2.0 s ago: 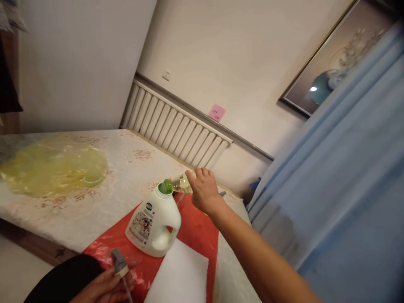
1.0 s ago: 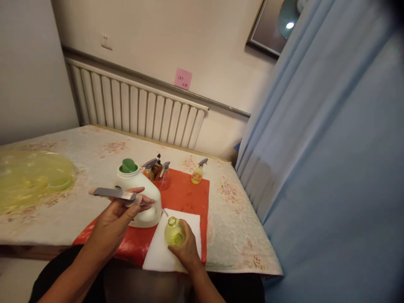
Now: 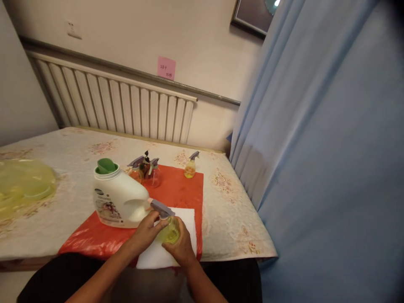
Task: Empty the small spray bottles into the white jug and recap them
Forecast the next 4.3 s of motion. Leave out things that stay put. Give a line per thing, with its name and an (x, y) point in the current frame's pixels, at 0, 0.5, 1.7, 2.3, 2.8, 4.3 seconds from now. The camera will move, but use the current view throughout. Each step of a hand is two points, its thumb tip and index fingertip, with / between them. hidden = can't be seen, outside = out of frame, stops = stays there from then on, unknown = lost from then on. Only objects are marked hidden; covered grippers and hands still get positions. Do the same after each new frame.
grey and pink spray head: (162, 209) (167, 208) (169, 210) (171, 209) (174, 209) (174, 214)

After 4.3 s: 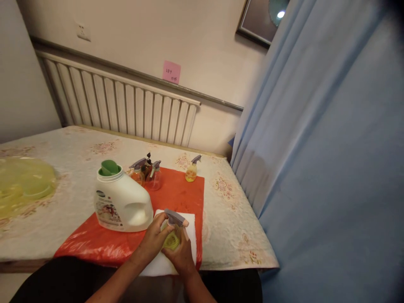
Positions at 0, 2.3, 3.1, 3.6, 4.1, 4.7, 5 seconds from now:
small round yellowish bottle: (172, 240) hidden (164, 170) stops
grey and pink spray head: (175, 219) hidden (166, 157) stops
ribbed yellow bottle: (191, 173) (191, 173) (190, 173) (202, 172) (187, 206) (156, 263) (160, 258)
grey and pale green spray head: (196, 159) (196, 159) (196, 160) (209, 158) (198, 181) (164, 218) (161, 218)

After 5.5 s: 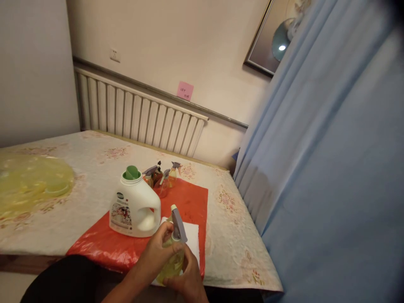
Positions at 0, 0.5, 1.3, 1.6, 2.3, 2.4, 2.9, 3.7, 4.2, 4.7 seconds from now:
grey and pale green spray head: (178, 225) (179, 227) (176, 227) (170, 213) (147, 198) (144, 197) (139, 196) (157, 205) (136, 197) (137, 200)
left hand: (181, 242)/(178, 232) (181, 247)/(181, 233) (179, 247)/(180, 238) (177, 233)/(174, 225) (158, 208)/(157, 203) (156, 208)/(156, 203) (152, 206)/(151, 200) (163, 216)/(161, 208) (151, 209)/(149, 201) (152, 210)/(150, 203)
right hand: (164, 283)/(171, 245) (163, 285)/(170, 248) (164, 286)/(171, 249) (165, 287)/(172, 247) (167, 285)/(176, 243) stops

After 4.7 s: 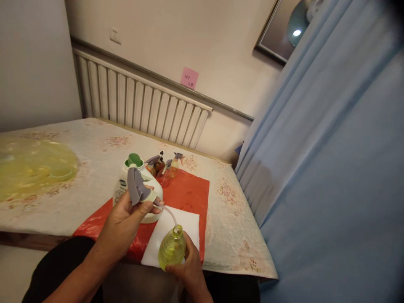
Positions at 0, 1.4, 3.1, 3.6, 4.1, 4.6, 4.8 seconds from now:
ribbed yellow bottle: (172, 249) (171, 249) (155, 162) (154, 161) (153, 158) (150, 156) (149, 154)
grey and pale green spray head: (138, 187) (157, 193) hidden (88, 226) (94, 227) (101, 227) (101, 227)
left hand: (154, 198)/(152, 191) (164, 206)/(164, 201) unknown
right hand: (166, 270)/(176, 230) (165, 269)/(174, 232) (162, 168)/(156, 152) (165, 166)/(156, 151) (165, 162)/(155, 148) (163, 158)/(152, 145) (163, 156)/(151, 144)

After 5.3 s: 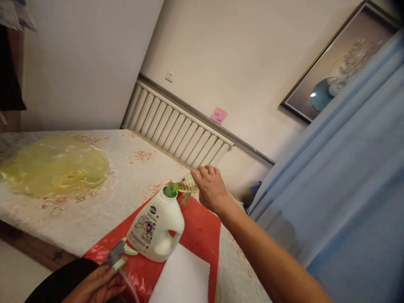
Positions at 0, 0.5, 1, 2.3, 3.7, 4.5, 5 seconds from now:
ribbed yellow bottle: (189, 183) (186, 183) (186, 183) (198, 266) (195, 282) (198, 281) (201, 287)
grey and pale green spray head: (118, 253) (118, 254) (118, 254) (158, 213) (195, 244) (202, 247) (206, 249)
left hand: (116, 269)/(121, 262) (118, 269)/(120, 264) (116, 269)/(119, 264) (172, 227)/(168, 213) (201, 261)/(196, 257) (205, 264)/(203, 260) (205, 266)/(207, 259)
right hand: (202, 187)/(192, 174) (196, 180)/(189, 173) (196, 180)/(189, 173) (192, 286)/(201, 248) outside/(202, 260) (189, 296)/(200, 262) (211, 266)/(209, 252)

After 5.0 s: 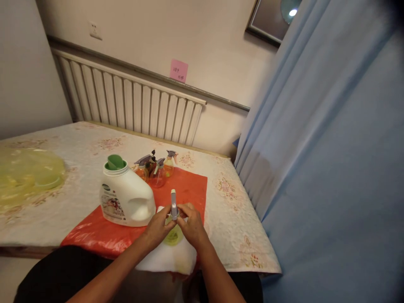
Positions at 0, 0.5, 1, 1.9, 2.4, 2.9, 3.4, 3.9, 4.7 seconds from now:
right hand: (179, 217)/(174, 207) (180, 217)/(175, 213) (177, 213)/(175, 211) (174, 219)/(176, 211) (175, 218)/(176, 215) (175, 218)/(174, 214) (176, 220)/(174, 213) (176, 220)/(173, 216) (176, 219)/(176, 215)

